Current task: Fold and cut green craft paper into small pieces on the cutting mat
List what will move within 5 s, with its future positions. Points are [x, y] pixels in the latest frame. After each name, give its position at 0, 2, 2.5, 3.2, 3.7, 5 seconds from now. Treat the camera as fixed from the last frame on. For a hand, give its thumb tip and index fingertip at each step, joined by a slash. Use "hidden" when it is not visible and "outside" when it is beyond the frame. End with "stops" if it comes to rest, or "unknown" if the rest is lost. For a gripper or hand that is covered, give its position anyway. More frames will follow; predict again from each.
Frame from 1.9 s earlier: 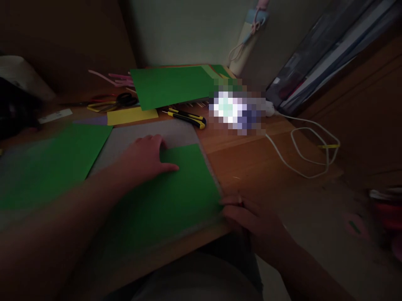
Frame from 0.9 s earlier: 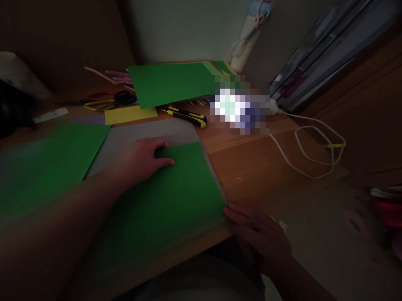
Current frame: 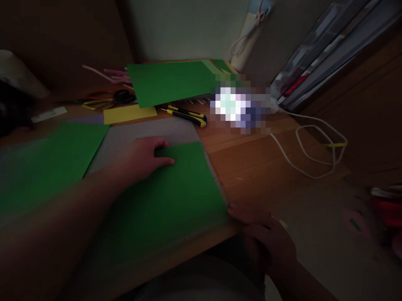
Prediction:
green craft paper sheet: [166, 198] [167, 198] [167, 198] [162, 196] [162, 196] [163, 190]
left hand: [174, 159]/[166, 153] [173, 160]/[166, 153] [173, 158]/[167, 148] [202, 214]/[209, 191] [190, 218]/[216, 211] [205, 218]/[209, 198]
right hand: [249, 237]/[239, 234] [241, 229]/[233, 232] [241, 230]/[233, 232] unknown

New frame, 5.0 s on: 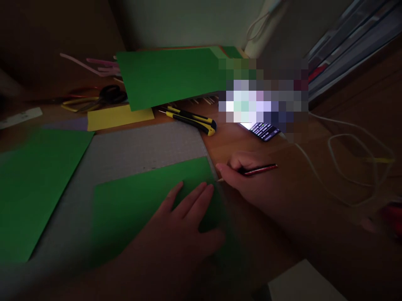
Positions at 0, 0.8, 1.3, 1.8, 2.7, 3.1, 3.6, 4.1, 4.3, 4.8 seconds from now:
green craft paper sheet: [160, 219] [160, 219] [160, 219] [160, 222] [160, 239] [137, 233] [66, 299] [97, 247] [92, 232] [102, 230]
dark red pen: [252, 171] [253, 173] [254, 173] [251, 172] [254, 161] [246, 160] [237, 160] stops
left hand: [214, 265]/[219, 233] [211, 264]/[221, 234] [211, 266]/[221, 233] [212, 265]/[221, 233] [160, 201]/[144, 170] [112, 187]/[104, 189] outside [34, 297]/[61, 274] outside/[151, 271] [117, 278]/[163, 250]
right hand: [220, 164]/[242, 178] [219, 167]/[243, 182] [220, 166]/[243, 181] [219, 166]/[243, 181] [247, 155]/[236, 149] [243, 158]/[228, 150] outside [161, 235]/[175, 238] [160, 221]/[174, 224] [163, 214]/[170, 208]

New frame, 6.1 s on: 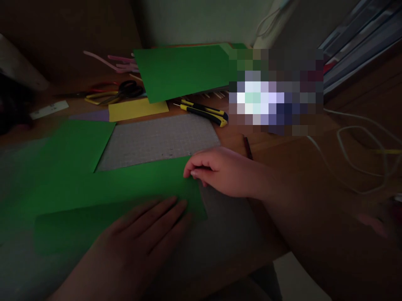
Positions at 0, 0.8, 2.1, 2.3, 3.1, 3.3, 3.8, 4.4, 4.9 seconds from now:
green craft paper sheet: [127, 202] [128, 201] [118, 204] [121, 204] [126, 201] stops
left hand: [156, 243]/[191, 221] [155, 242]/[192, 220] [159, 248]/[192, 231] [161, 243]/[192, 227] [155, 243]/[195, 220] stops
right hand: [196, 173]/[187, 181] [199, 155]/[190, 162] [189, 177]/[189, 184] [190, 180]/[190, 183] [195, 166]/[188, 174] [195, 167]/[188, 175] [195, 168]/[188, 175] [195, 189]/[188, 179] [197, 183]/[187, 178]

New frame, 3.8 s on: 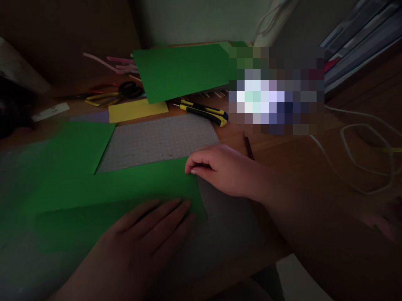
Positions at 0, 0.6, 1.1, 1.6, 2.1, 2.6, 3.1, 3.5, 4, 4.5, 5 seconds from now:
left hand: [158, 241]/[195, 220] [157, 240]/[195, 221] [157, 242]/[196, 222] [157, 243]/[195, 222] [156, 244]/[196, 223] [157, 242]/[196, 222] [168, 242]/[199, 221] [167, 251]/[197, 231] [193, 268]/[201, 250] [206, 271]/[215, 244] [186, 244]/[201, 214]
right hand: [195, 168]/[188, 176] [195, 189]/[188, 180] [197, 184]/[187, 179] [197, 186]/[188, 179] [199, 176]/[189, 179] [199, 176]/[189, 180] [198, 190]/[189, 181] [198, 189]/[189, 182] [196, 190]/[188, 182] [198, 188]/[188, 182] [197, 186]/[188, 182]

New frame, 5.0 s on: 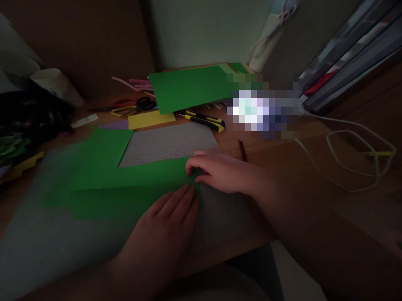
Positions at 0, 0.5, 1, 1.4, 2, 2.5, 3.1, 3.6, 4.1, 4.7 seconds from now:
green craft paper sheet: [139, 189] [137, 190] [146, 210] [143, 190] [142, 188] [147, 181] [147, 184] [146, 184] [146, 181] [144, 185]
left hand: [188, 222]/[200, 201] [182, 210]/[197, 195] [186, 236]/[197, 244] [183, 196]/[187, 205] [187, 209]/[195, 188] [178, 206]/[193, 185] [176, 211]/[191, 196] [169, 211]/[194, 197] [173, 206]/[198, 198] [173, 210]/[200, 202]
right hand: [198, 179]/[191, 176] [198, 171]/[191, 176] [200, 171]/[191, 176] [199, 171]/[191, 176] [199, 171]/[192, 175] [195, 173]/[190, 176] [185, 194]/[172, 183] [190, 174]/[182, 176] [196, 176]/[182, 164] [198, 174]/[178, 167]

